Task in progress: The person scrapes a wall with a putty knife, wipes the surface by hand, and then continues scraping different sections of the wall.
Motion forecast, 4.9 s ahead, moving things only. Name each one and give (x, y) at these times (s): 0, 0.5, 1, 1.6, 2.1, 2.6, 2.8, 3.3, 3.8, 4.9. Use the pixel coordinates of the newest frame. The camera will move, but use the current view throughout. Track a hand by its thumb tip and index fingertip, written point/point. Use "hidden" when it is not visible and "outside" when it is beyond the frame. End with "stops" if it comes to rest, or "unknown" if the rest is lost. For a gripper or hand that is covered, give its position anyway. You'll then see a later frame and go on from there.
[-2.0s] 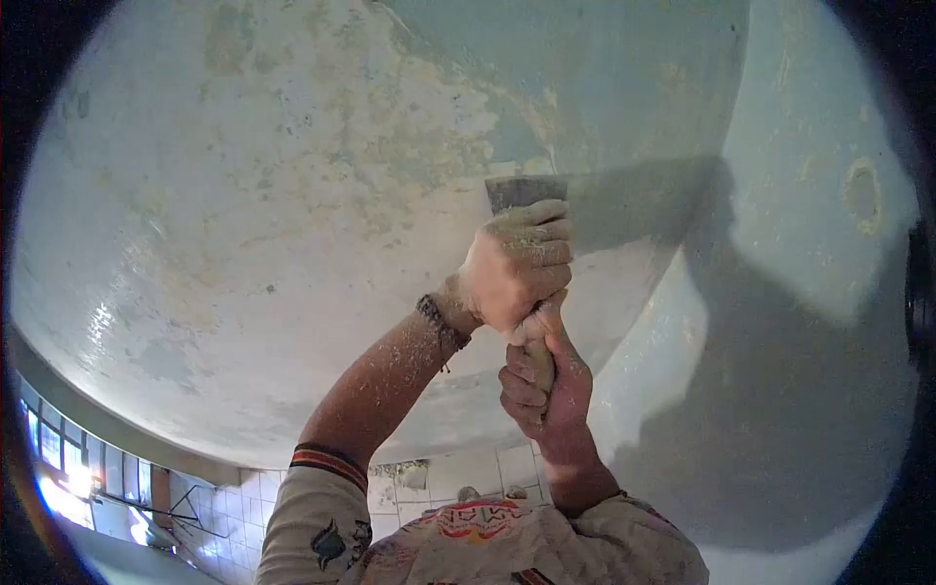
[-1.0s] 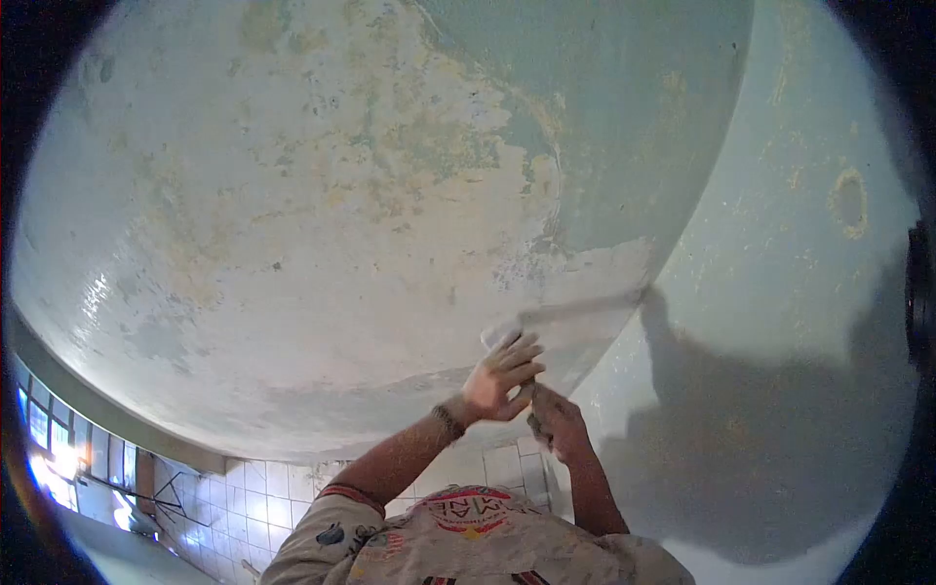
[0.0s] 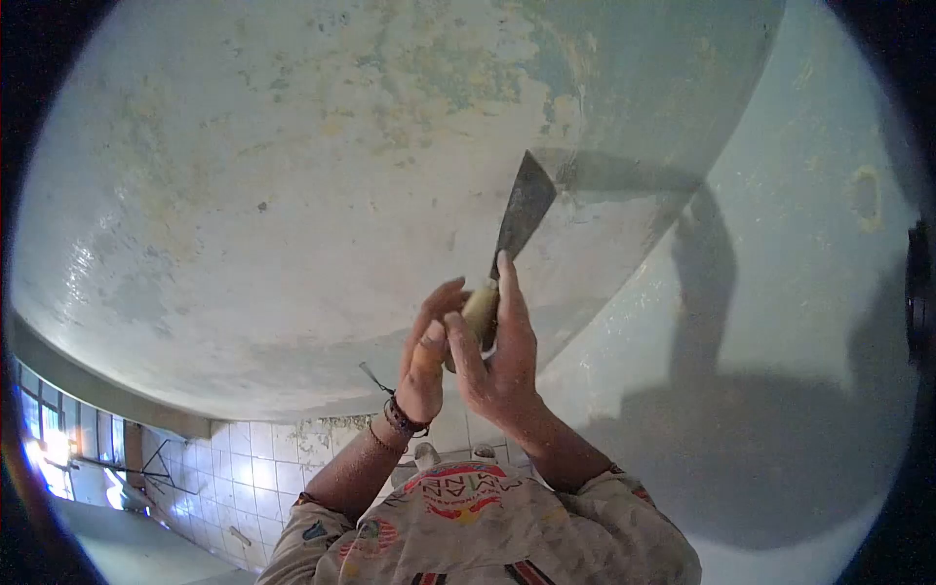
putty knife with pale handle: (499, 263) (432, 255) (401, 219) (387, 218) (388, 235) (408, 235) (411, 225) (417, 205) (442, 175) (427, 197)
left hand: (438, 318)/(462, 287) (390, 306)/(410, 272) (351, 284)/(373, 251) (331, 270)/(359, 245) (348, 295)/(362, 262) (360, 293)/(383, 260) (362, 288)/(388, 251) (368, 275)/(385, 239) (389, 229)/(410, 207) (384, 263)/(400, 237)
right hand: (455, 323)/(512, 258) (436, 224)/(474, 160) (426, 184)/(456, 115) (424, 181)/(444, 108) (417, 185)/(455, 121) (438, 203)/(458, 127) (442, 196)/(464, 119) (452, 171)/(467, 92) (464, 157)/(490, 83) (448, 150)/(487, 83)

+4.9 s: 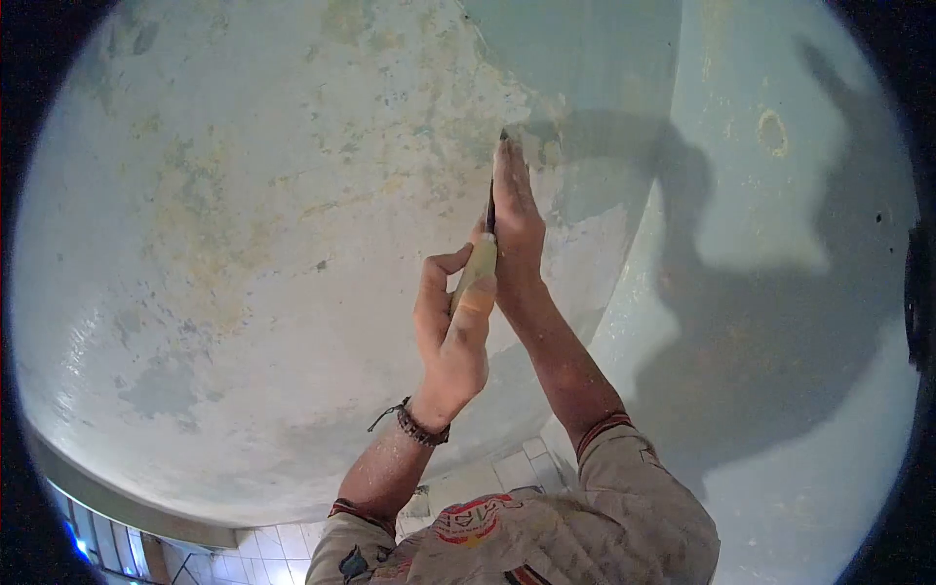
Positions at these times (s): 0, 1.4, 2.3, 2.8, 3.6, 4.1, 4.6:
putty knife with pale handle: (490, 224) (521, 367) (570, 261) (550, 238) (556, 208) (562, 214) (564, 197)
left hand: (478, 270)/(478, 254) (511, 406)/(508, 390) (589, 263)/(589, 238) (572, 233)/(567, 221) (583, 210)/(577, 200) (585, 215)/(579, 205) (588, 198)/(581, 190)
right hand: (488, 194)/(512, 141) (523, 378)/(497, 388) (588, 296)/(561, 277) (562, 271)/(540, 259) (586, 243)/(556, 237) (593, 244)/(562, 235) (595, 230)/(562, 222)

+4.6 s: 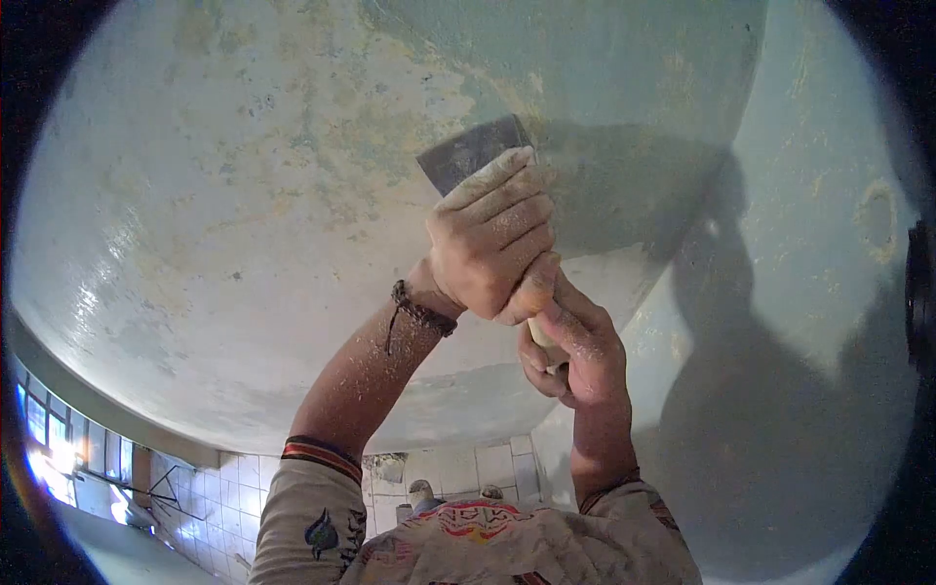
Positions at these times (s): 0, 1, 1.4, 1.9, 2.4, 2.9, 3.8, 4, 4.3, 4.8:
putty knife with pale handle: (512, 241) (521, 226) (523, 229) (522, 356) (532, 351) (522, 351) (560, 329) (568, 334) (580, 330) (585, 338)
left hand: (540, 256)/(544, 234) (552, 231)/(553, 209) (555, 232)/(552, 206) (542, 373)/(540, 356) (558, 365)/(546, 356) (550, 360)/(538, 354) (589, 343)/(577, 338) (593, 350)/(584, 345) (603, 349)/(594, 345) (612, 344)/(603, 340)
right hand: (546, 303)/(514, 272) (569, 281)/(534, 251) (571, 273)/(533, 255) (535, 383)/(516, 388) (548, 374)/(529, 396) (544, 373)/(525, 393) (578, 361)/(559, 380) (590, 367)/(578, 387) (598, 361)/(577, 380) (606, 359)/(585, 376)

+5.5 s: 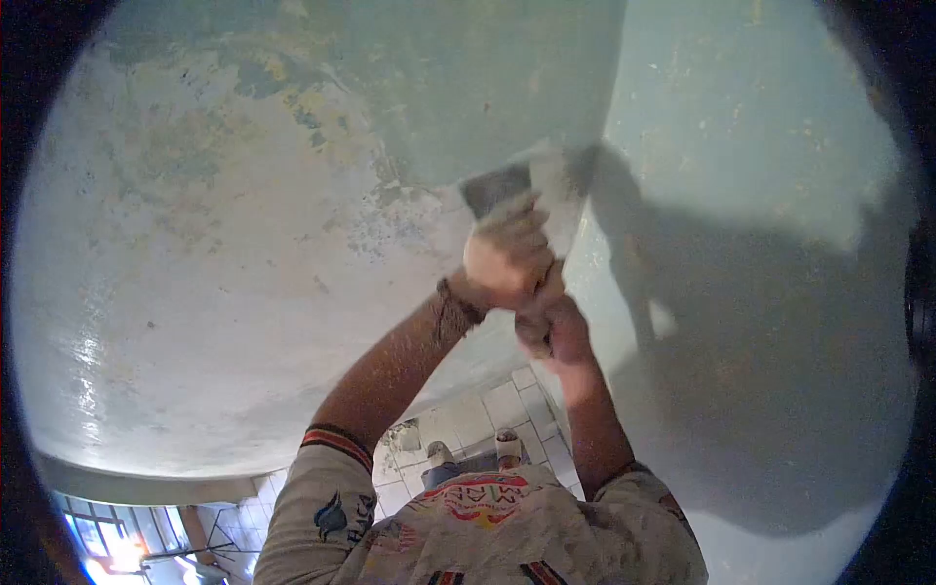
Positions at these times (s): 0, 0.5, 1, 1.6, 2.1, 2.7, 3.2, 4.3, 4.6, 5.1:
putty knife with pale handle: (521, 256) (549, 241) (560, 207) (570, 213) (573, 190) (560, 255) (570, 254) (543, 267) (512, 240) (384, 35)
left hand: (549, 264)/(537, 262) (578, 251)/(566, 250) (597, 214)/(587, 214) (599, 221)/(592, 219) (605, 199)/(592, 197) (576, 273)/(564, 265) (576, 285)/(585, 263) (550, 295)/(555, 272) (525, 266)/(533, 222) (435, 95)/(444, 6)
right hand: (546, 289)/(533, 310) (564, 269)/(558, 296) (587, 247)/(580, 276) (584, 252)/(581, 272) (593, 242)/(590, 261) (576, 281)/(560, 300) (581, 275)/(557, 267) (562, 281)/(537, 286) (539, 261)/(504, 251) (475, 81)/(401, 76)

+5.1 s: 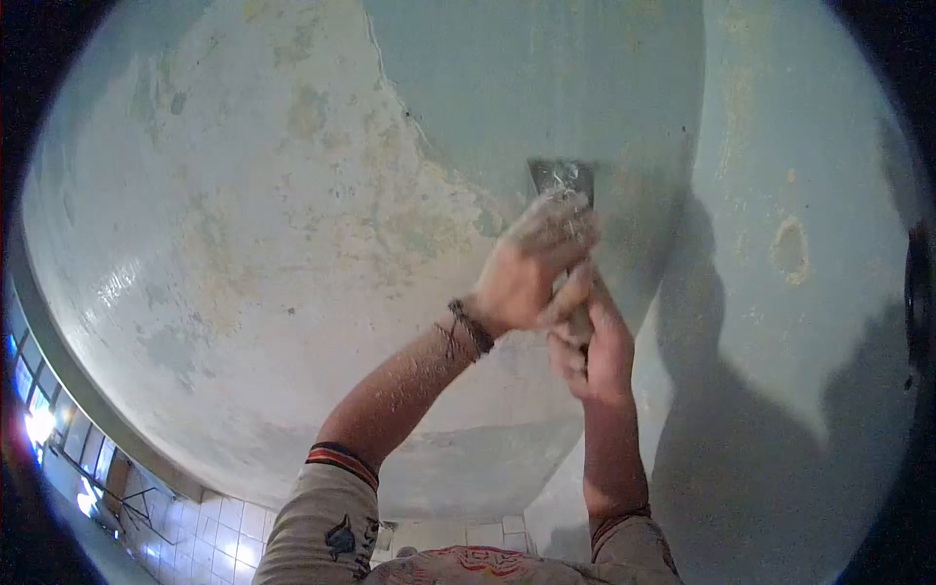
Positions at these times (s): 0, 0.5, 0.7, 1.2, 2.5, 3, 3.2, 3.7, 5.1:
putty knife with pale handle: (569, 249) (561, 332) (558, 316) (567, 353) (577, 281) (588, 274) (594, 256) (575, 304) (540, 258)
left hand: (583, 285)/(594, 245) (566, 361)/(581, 313) (566, 336)/(576, 285) (578, 353)/(584, 317) (601, 293)/(589, 280) (609, 271)/(600, 260) (611, 262)/(604, 252) (603, 306)/(597, 283) (562, 269)/(547, 254)
right hand: (598, 285)/(564, 266) (580, 358)/(557, 339) (577, 350)/(563, 321) (586, 367)/(575, 341) (593, 314)/(574, 299) (606, 295)/(588, 283) (610, 293)/(593, 278) (595, 320)/(577, 308) (555, 297)/(543, 282)

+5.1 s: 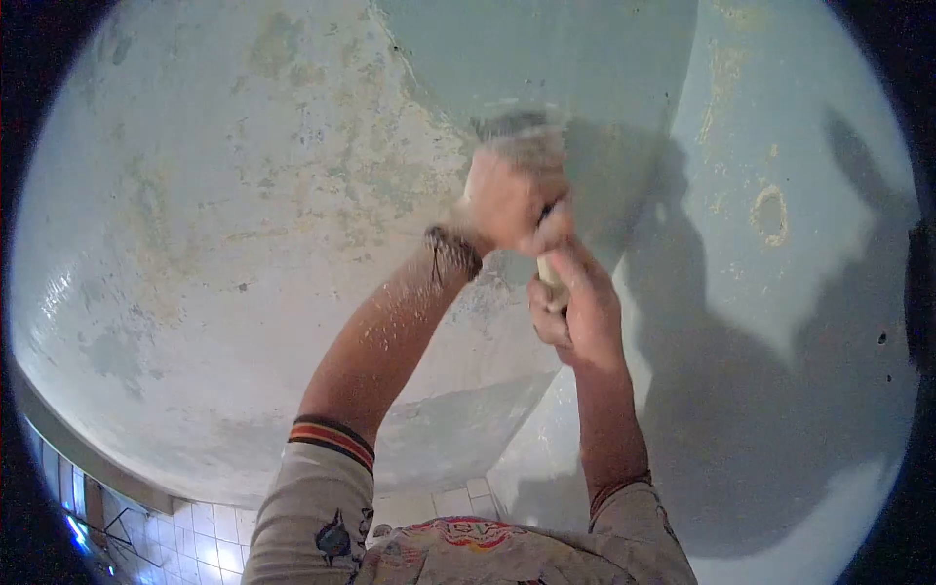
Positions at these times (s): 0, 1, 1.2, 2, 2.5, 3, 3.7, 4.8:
putty knife with pale handle: (537, 209) (509, 182) (503, 223) (504, 202) (526, 190) (534, 232) (550, 235) (545, 272)
left hand: (563, 221)/(543, 205) (530, 183)/(513, 173) (528, 210)/(512, 194) (531, 206)/(513, 187) (550, 194)/(530, 183) (561, 225)/(542, 208) (574, 232)/(556, 215) (563, 282)/(554, 266)
right hand: (559, 249)/(536, 235) (530, 216)/(509, 204) (526, 240)/(503, 230) (541, 234)/(516, 234) (561, 228)/(535, 208) (562, 254)/(545, 243) (574, 261)/(558, 256) (565, 308)/(550, 292)

